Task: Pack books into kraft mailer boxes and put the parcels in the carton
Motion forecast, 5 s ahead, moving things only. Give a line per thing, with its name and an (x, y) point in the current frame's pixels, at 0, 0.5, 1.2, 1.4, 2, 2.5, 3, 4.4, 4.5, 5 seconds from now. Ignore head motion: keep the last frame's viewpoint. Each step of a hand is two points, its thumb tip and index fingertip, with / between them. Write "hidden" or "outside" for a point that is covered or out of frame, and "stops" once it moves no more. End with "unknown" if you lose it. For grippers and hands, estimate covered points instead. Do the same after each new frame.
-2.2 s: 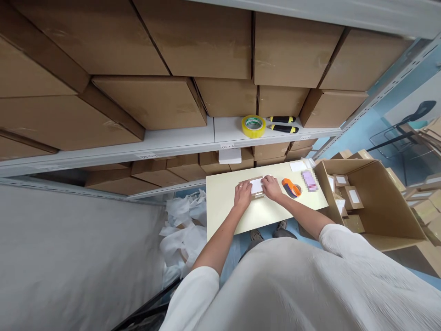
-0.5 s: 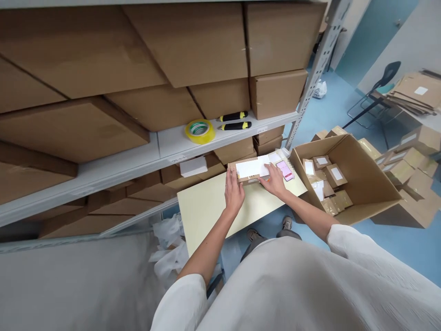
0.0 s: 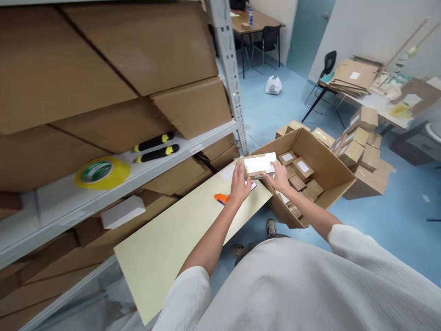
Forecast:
small kraft parcel with white label: (259, 165) (298, 172) (297, 179) (305, 183) (305, 183) (305, 183) hidden hidden hidden hidden
orange and blue tape dispenser: (222, 199) (222, 199) (222, 199) (222, 199) (222, 199) (228, 201) (218, 201) (31, 210) stops
left hand: (249, 177)/(243, 162) (292, 174)/(294, 161) (292, 175)/(297, 167) (284, 178)/(288, 170) (236, 212)/(237, 200) (202, 263)/(204, 251) (189, 251)/(191, 241) (108, 299)/(113, 282) (107, 302)/(105, 287) outside
right hand: (266, 174)/(270, 162) (309, 178)/(316, 169) (310, 183)/(309, 183) (300, 183)/(299, 182) (252, 199)/(250, 196) (234, 212)/(232, 208) (223, 205)/(223, 205) (50, 245)/(40, 242) (73, 253)/(64, 252) (134, 300)/(131, 303)

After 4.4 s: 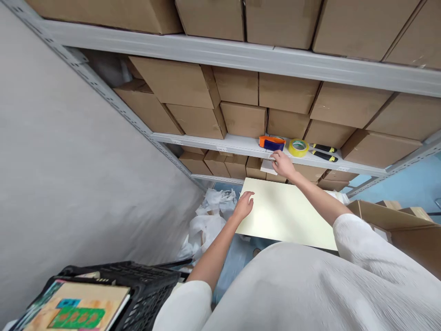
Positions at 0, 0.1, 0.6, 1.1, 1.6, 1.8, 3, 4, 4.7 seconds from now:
left hand: (251, 199)/(255, 194) (250, 200)/(254, 193) (247, 239)/(244, 228) (209, 324)/(202, 307) outside outside outside outside outside
right hand: (273, 161)/(270, 156) (272, 169)/(268, 166) (262, 212)/(257, 212) (221, 273)/(215, 273) outside outside outside outside outside

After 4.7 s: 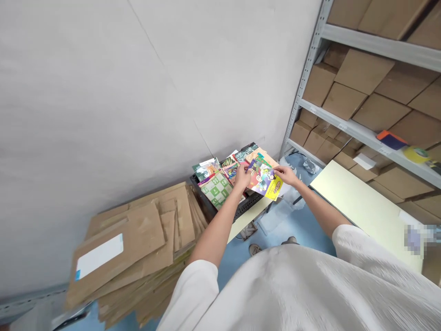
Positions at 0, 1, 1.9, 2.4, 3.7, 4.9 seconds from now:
yellow and purple cartoon book: (264, 178) (342, 198) (345, 175) (345, 168) (339, 172) (329, 176)
left hand: (249, 169)/(251, 167) (340, 186)/(340, 188) (337, 172)/(337, 172) (349, 168)/(346, 169) (342, 167)/(339, 167) (319, 182)/(324, 180)
right hand: (273, 172)/(272, 173) (355, 190)/(352, 185) (353, 176)/(352, 180) (346, 172)/(345, 170) (345, 175)/(345, 173) (331, 189)/(329, 184)

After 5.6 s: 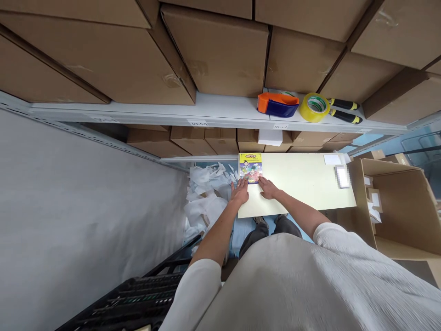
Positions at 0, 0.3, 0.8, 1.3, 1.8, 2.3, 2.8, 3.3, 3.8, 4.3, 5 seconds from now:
orange and blue tape dispenser: (278, 105) (278, 105) (278, 105) (278, 105) (278, 105) (278, 105) (278, 105) (276, 106) (298, 150) (316, 178) (317, 176)
black and yellow utility knife: (345, 117) (345, 117) (345, 117) (343, 117) (331, 173) (326, 178) (327, 180) (328, 182) stops
left hand: (246, 192)/(248, 179) (246, 190)/(249, 179) (253, 200)/(255, 192) (268, 201)/(269, 196) (281, 201)/(281, 197) (282, 207)/(281, 203) (271, 206)/(272, 201) (255, 211)/(256, 206) (266, 208)/(267, 204) (281, 208)/(280, 205) (286, 201)/(284, 199)
right hand: (261, 193)/(257, 180) (262, 190)/(257, 179) (339, 131)/(339, 126) (347, 126)/(345, 123) (331, 178)/(330, 176) (326, 183)/(324, 181) (304, 136)/(298, 129) (293, 112)/(286, 105) (309, 160)/(306, 156) (320, 184)/(318, 182) (319, 179)/(318, 178)

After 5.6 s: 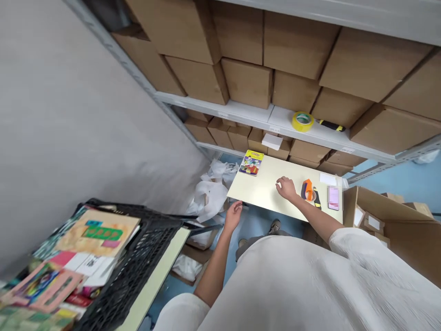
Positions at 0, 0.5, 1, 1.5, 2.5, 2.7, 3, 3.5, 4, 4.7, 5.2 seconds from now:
translucent white foam sheet: hidden (229, 221) (229, 221) (229, 221) (229, 221) (229, 221) (226, 224) (224, 223) (219, 204) (263, 188) (254, 190)
left hand: (242, 204)/(243, 202) (205, 225)/(208, 219) (196, 213)/(198, 207) (204, 210)/(204, 205) (233, 223)/(234, 217) (235, 222)/(236, 216) (235, 222)/(236, 216) (232, 224)/(232, 216) (226, 210)/(224, 199) (256, 200)/(251, 190) (240, 194)/(241, 188)
right hand: (277, 184)/(277, 183) (240, 198)/(240, 198) (220, 190)/(220, 190) (212, 204)/(211, 204) (248, 220)/(245, 217) (247, 219)/(245, 215) (246, 217)/(244, 212) (233, 218)/(230, 218) (234, 197)/(227, 189) (278, 188)/(279, 181) (267, 196)/(268, 188)

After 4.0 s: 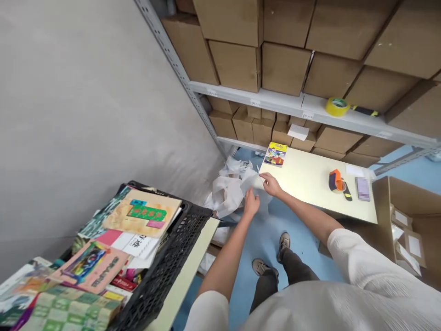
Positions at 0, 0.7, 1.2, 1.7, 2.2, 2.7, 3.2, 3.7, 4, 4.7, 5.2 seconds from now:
translucent white foam sheet: (255, 187) (293, 174) (283, 177) (273, 177) (261, 174) (269, 177) (273, 178) (275, 181) stops
left hand: (257, 196)/(253, 186) (283, 188)/(277, 179) (267, 182)/(267, 177) (260, 171)/(263, 168) (271, 179)/(272, 172) (266, 184)/(269, 183) (264, 185)/(266, 184) (268, 185)/(270, 174) (268, 185)/(267, 171) (267, 180)/(267, 166) (268, 182)/(268, 166)
right hand: (266, 183)/(257, 175) (306, 176)/(304, 170) (294, 184)/(294, 177) (291, 184)/(292, 181) (292, 181)/(292, 178) (292, 184)/(293, 184) (287, 182)/(288, 178) (289, 181)/(293, 175) (290, 182)/(296, 176) (280, 164)/(281, 164) (277, 161)/(279, 163)

